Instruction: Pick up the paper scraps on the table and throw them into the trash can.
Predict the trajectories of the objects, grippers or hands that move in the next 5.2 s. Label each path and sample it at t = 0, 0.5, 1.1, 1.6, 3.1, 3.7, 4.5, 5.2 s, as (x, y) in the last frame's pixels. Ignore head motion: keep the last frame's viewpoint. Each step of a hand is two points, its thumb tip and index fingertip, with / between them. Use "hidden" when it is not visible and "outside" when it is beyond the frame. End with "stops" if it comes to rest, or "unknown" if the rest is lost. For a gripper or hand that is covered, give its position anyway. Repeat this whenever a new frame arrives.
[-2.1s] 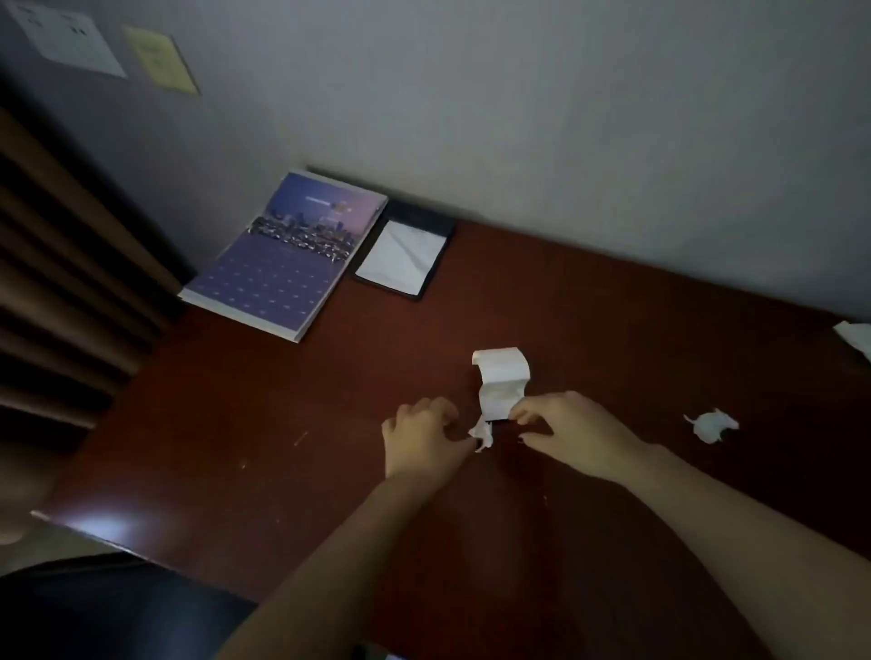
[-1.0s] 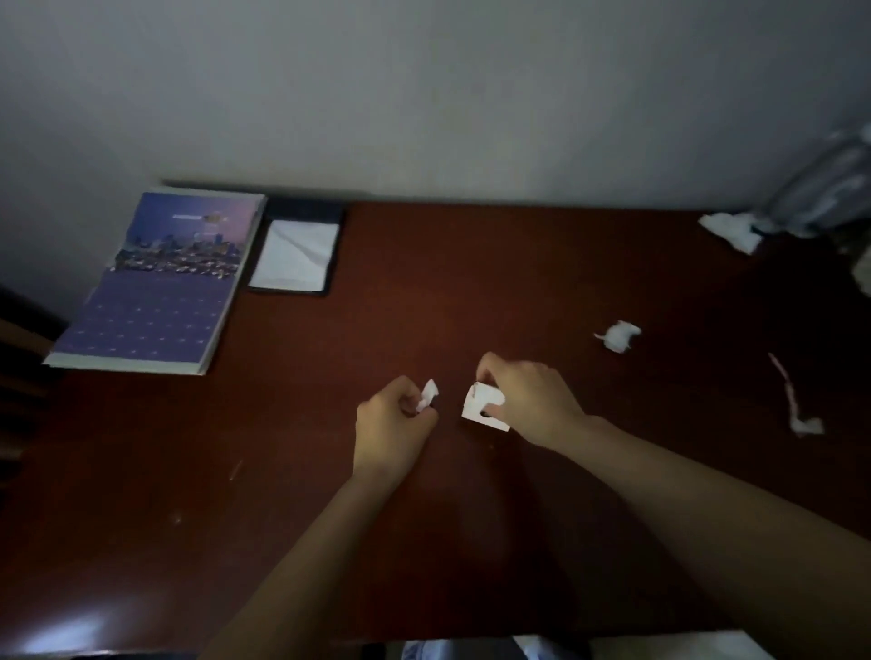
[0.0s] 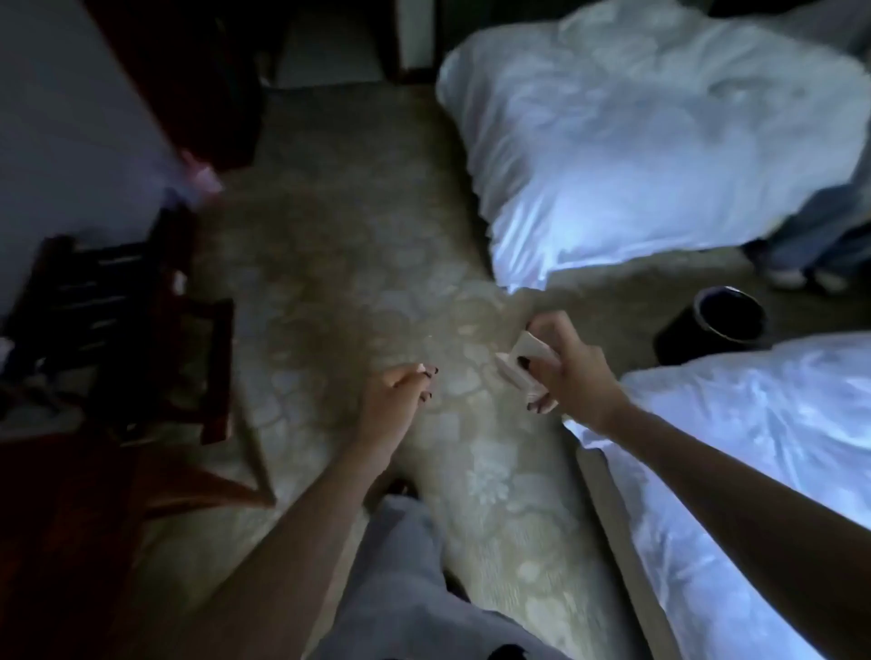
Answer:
small crumpled white paper scrap: (423, 369) (657, 255) (735, 222) (769, 227) hidden hidden hidden hidden
curled white paper strip: (525, 365) (709, 266) (769, 256) (800, 260) hidden hidden hidden hidden
left hand: (422, 378)/(437, 374) (650, 249)/(662, 247) (731, 219)/(740, 214) (765, 223)/(768, 225) (841, 246)/(829, 258) (501, 383)/(490, 388) outside outside
right hand: (528, 359)/(528, 340) (696, 271)/(719, 264) (768, 264)/(785, 256) (795, 261)/(818, 264) (814, 236)/(830, 257) (446, 335)/(441, 365) outside outside

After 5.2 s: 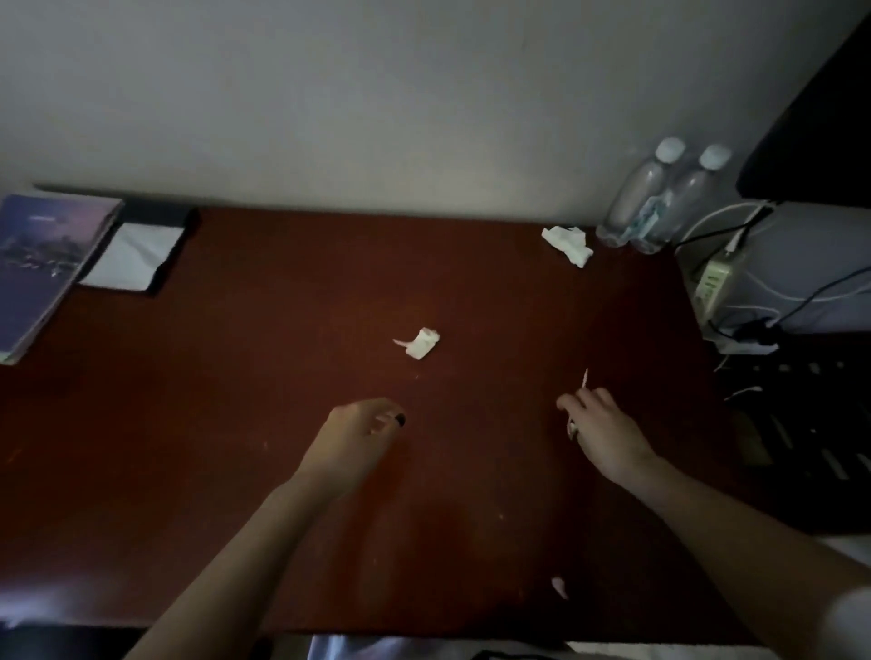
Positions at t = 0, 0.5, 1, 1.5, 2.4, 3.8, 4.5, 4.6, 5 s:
white paper scrap with a tail: (422, 343) (428, 340) (437, 364) (629, 561) outside hidden hidden hidden hidden
thin twisted paper scrap: (577, 408) (532, 391) (564, 453) (758, 642) outside hidden hidden hidden hidden
left hand: (393, 411)/(406, 412) (425, 340)/(424, 306) (437, 362)/(436, 355) (648, 555)/(661, 561) outside unknown
right hand: (581, 424)/(557, 400) (532, 392)/(524, 386) (559, 458)/(551, 451) (763, 652)/outside outside unknown

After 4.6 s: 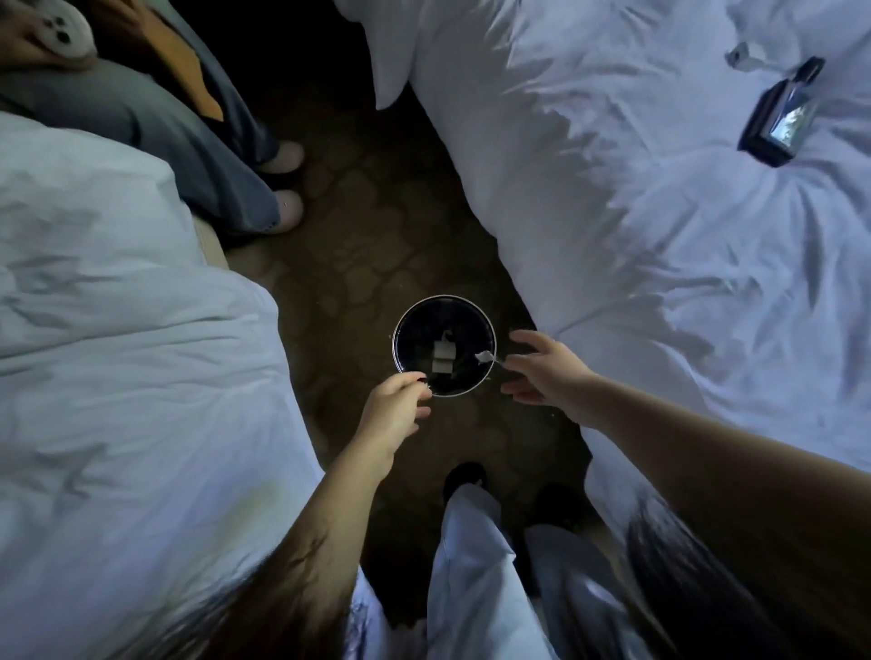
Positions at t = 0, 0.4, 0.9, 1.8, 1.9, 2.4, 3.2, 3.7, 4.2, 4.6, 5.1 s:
left hand: (418, 383)/(426, 371) (473, 368)/(482, 363) (869, 467)/(857, 458) unknown
right hand: (500, 362)/(502, 337) (565, 369)/(557, 355) outside unknown

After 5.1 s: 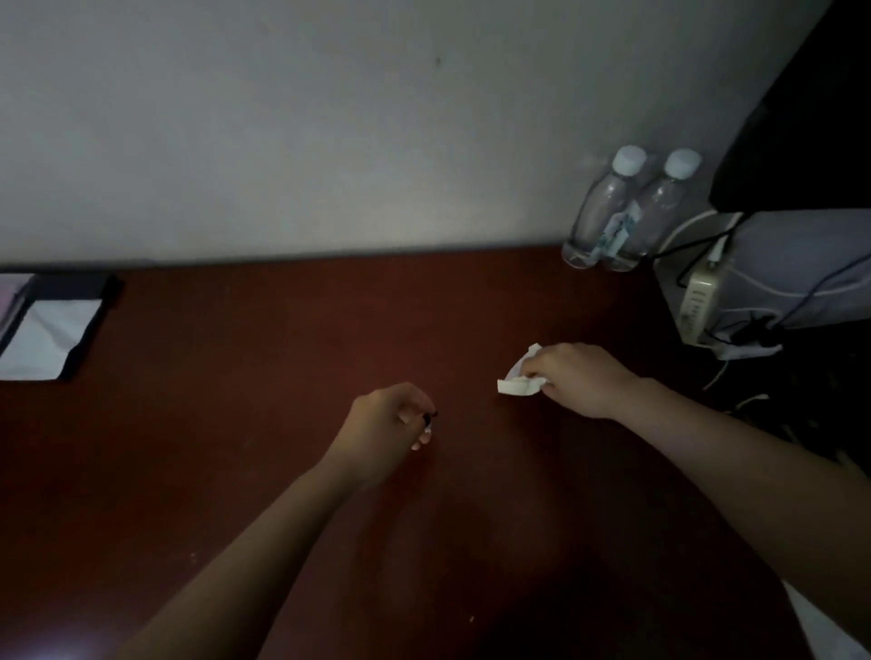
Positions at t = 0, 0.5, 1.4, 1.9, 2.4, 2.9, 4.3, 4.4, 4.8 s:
tiny white paper bit: (427, 427) (522, 597) hidden hidden hidden hidden hidden hidden hidden
large crumpled white tissue: (521, 376) (595, 597) hidden hidden hidden hidden hidden hidden hidden
left hand: (411, 417)/(432, 419) (506, 579)/(528, 604) unknown
right hand: (544, 377)/(516, 384) (623, 627)/(589, 582) unknown

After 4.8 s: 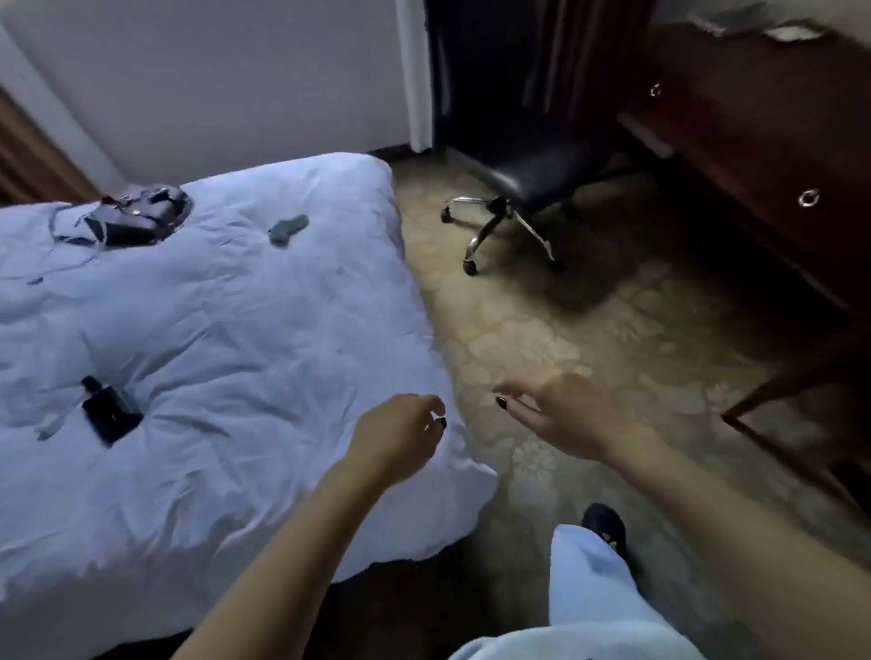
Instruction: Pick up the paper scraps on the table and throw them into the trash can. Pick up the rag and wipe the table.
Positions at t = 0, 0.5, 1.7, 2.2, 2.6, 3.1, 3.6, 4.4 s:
purple cityscape calendar: (728, 19) (728, 19) (728, 19) (728, 19) (728, 19) (734, 6) outside outside
left hand: (441, 411)/(448, 407) (732, 224)/(733, 232) (731, 47)/(733, 58) (746, 22)/(745, 34) (745, 9)/(745, 19) (715, 39)/(697, 24) (719, 40)/(704, 29) (870, 6)/outside
right hand: (503, 397)/(492, 391) (796, 241)/(778, 242) (772, 49)/(761, 53) (782, 20)/(774, 24) (774, 7)/(768, 11) (741, 48)/(761, 38) (753, 46)/(779, 37) outside

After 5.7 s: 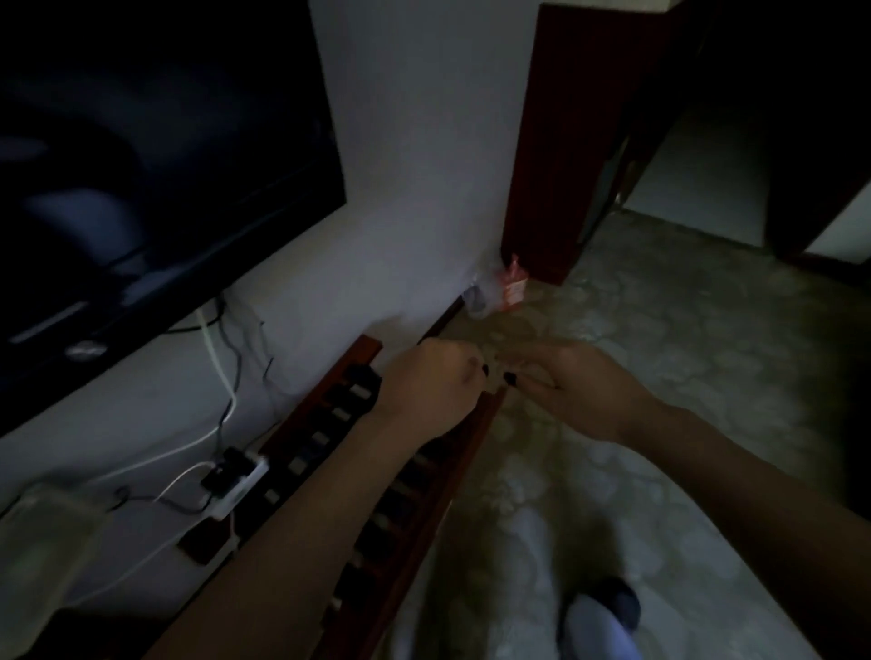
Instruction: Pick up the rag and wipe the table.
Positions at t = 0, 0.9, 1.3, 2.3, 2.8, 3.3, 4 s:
yellow rag: hidden outside outside (665, 40) (794, 235) outside hidden
left hand: (474, 362)/(468, 368) (649, 76)/(643, 85) (654, 24)/(649, 21) (662, 54)/(644, 16) (735, 277)/(733, 279) outside unknown
right hand: (519, 375)/(495, 355) (671, 74)/(656, 72) (662, 15)/outside (659, 32)/(650, 33) (737, 234)/(749, 234) outside unknown

